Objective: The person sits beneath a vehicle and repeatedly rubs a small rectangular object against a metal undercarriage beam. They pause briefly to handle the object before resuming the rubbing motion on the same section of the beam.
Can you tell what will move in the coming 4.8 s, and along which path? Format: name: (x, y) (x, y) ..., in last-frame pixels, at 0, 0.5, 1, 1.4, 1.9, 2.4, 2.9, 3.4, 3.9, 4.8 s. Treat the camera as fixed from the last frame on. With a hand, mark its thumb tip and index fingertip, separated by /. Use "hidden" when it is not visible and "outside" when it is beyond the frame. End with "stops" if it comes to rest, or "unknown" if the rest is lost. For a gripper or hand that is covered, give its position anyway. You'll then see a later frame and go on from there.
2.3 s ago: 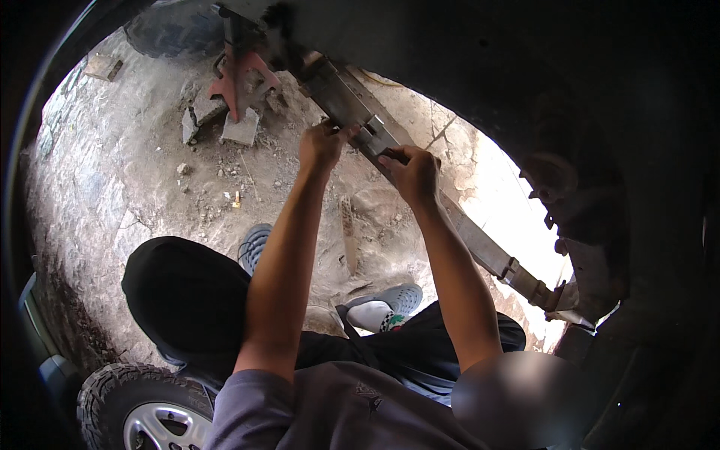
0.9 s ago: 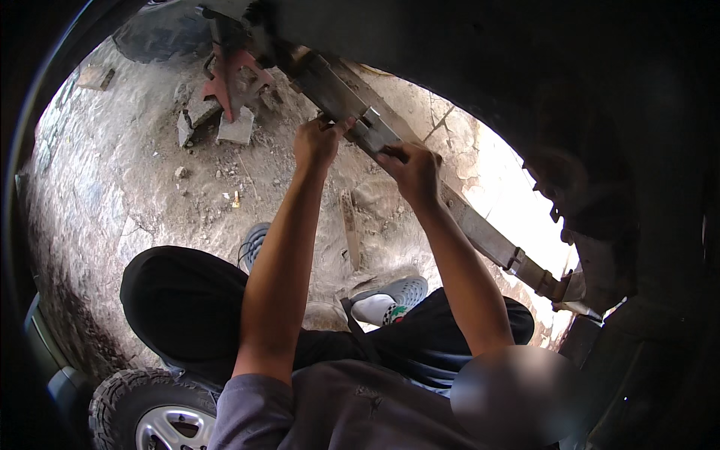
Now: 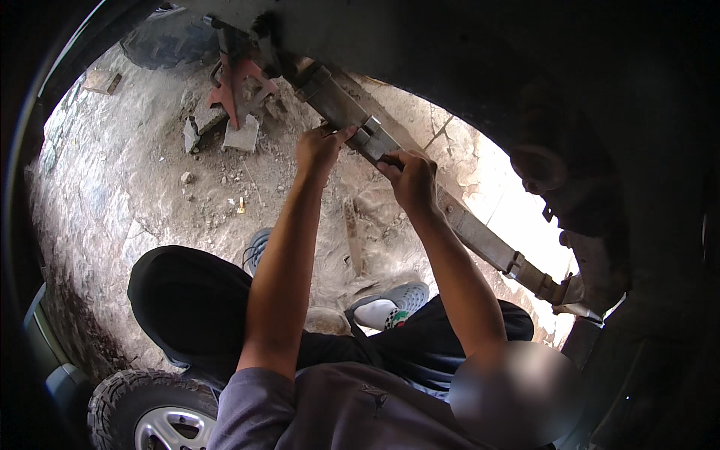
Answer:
small folded brown sandpaper: (391, 161) (390, 160) (401, 165) (391, 156) (387, 141) (391, 143) (394, 151) (405, 163) (411, 169) (400, 149)
right hand: (380, 166)/(387, 157) (378, 164)/(385, 156) (387, 168)/(393, 159) (380, 159)/(388, 150) (374, 144)/(382, 135) (379, 149)/(386, 142) (381, 155)/(387, 146) (391, 169)/(397, 161) (399, 172)/(407, 163) (388, 153)/(395, 145)

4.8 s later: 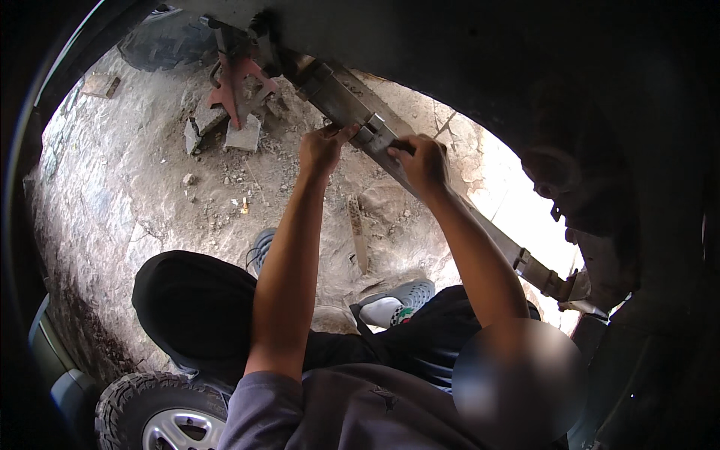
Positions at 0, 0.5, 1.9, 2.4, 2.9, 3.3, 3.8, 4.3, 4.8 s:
small folded brown sandpaper: (403, 146) (397, 138) (411, 146) (396, 127) (396, 128) (418, 156) (414, 156) (412, 145) (405, 136)
right hand: (390, 151)/(397, 142) (386, 141)/(392, 133) (402, 152)/(404, 144) (386, 134)/(389, 128) (384, 137)/(391, 129) (402, 158)/(408, 150) (400, 162)/(406, 156) (396, 153)/(403, 145) (391, 140)/(397, 133)

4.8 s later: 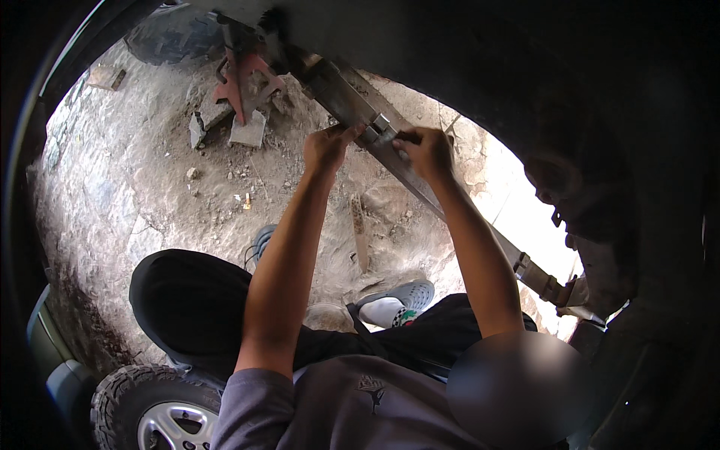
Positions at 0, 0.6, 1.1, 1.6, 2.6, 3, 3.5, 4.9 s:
small folded brown sandpaper: (408, 137) (411, 139) (401, 127) (406, 138) (414, 159) (406, 134) (399, 135) (421, 114)
right hand: (394, 141)/(400, 134) (396, 144)/(402, 135) (386, 135)/(392, 129) (393, 143)/(399, 137) (400, 160)/(406, 152) (391, 137)/(397, 130) (387, 138)/(392, 130) (409, 116)/(416, 115)

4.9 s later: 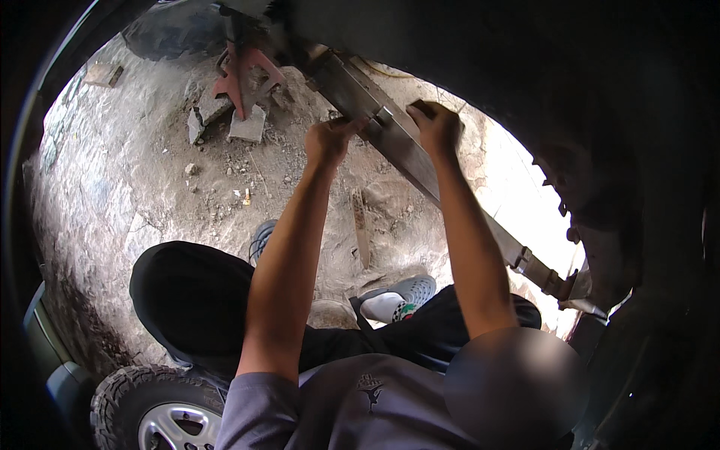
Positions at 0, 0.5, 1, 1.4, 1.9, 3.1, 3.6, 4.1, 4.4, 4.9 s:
small folded brown sandpaper: (422, 108) (412, 208) (409, 212) (407, 213) (419, 218) (424, 210) (440, 213) (438, 186) (438, 194) (447, 195)
left hand: (364, 119)/(353, 123) (354, 128)/(347, 137) (395, 198)/(395, 195) (405, 204)/(406, 200) (365, 194)/(369, 194) (357, 130)/(339, 141) (354, 126)/(328, 140) (356, 125)/(338, 136) (357, 129)/(341, 139) (360, 131)/(344, 139)
right hand: (410, 110)/(417, 108) (415, 201)/(417, 199) (417, 205)/(409, 201) (418, 209)/(411, 203) (430, 214)/(420, 208) (419, 205)/(417, 197) (438, 208)/(430, 203) (432, 189)/(434, 182) (427, 195)/(431, 186) (435, 199)/(438, 190)

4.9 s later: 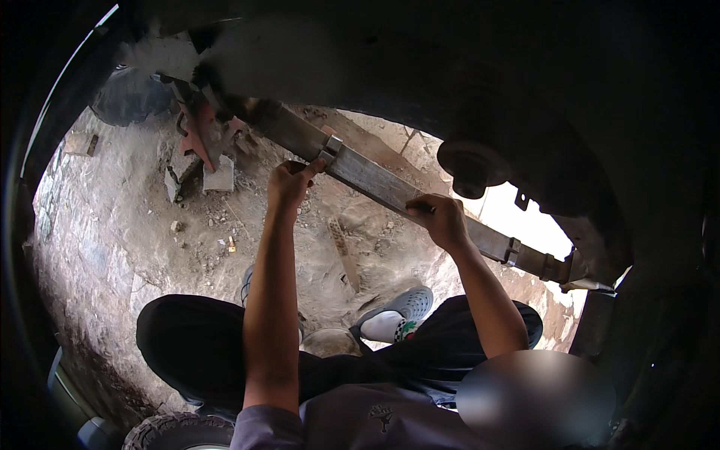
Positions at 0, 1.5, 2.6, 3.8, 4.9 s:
small folded brown sandpaper: (420, 206) (408, 198) (386, 184) (371, 173) (395, 192)
right hand: (408, 212)/(409, 202) (397, 204)/(399, 194) (380, 190)/(381, 184) (368, 181)/(370, 175) (386, 195)/(386, 189)

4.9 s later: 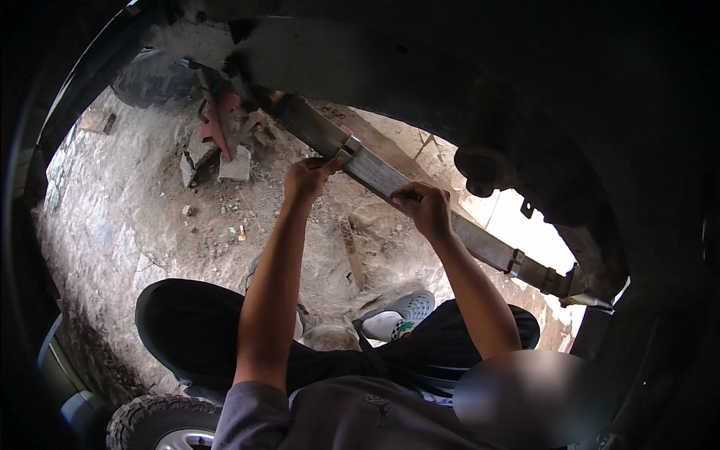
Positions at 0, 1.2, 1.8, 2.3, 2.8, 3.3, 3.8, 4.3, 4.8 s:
small folded brown sandpaper: (407, 195) (358, 254) (352, 250) (369, 235) (404, 238) (399, 235) (365, 231) (357, 231) (364, 220)
left hand: (339, 161)/(327, 166) (352, 246)/(355, 244) (346, 246)/(342, 242) (365, 233)/(363, 225) (396, 243)/(392, 227) (392, 257)/(392, 235) (355, 228)/(354, 218) (359, 232)/(348, 224) (352, 230)/(342, 225)
right hand: (398, 197)/(399, 191) (364, 246)/(357, 244) (358, 244)/(352, 244) (378, 234)/(376, 229) (408, 241)/(410, 231) (399, 232)/(398, 214) (382, 226)/(375, 212) (376, 219)/(373, 202) (371, 228)/(373, 196)

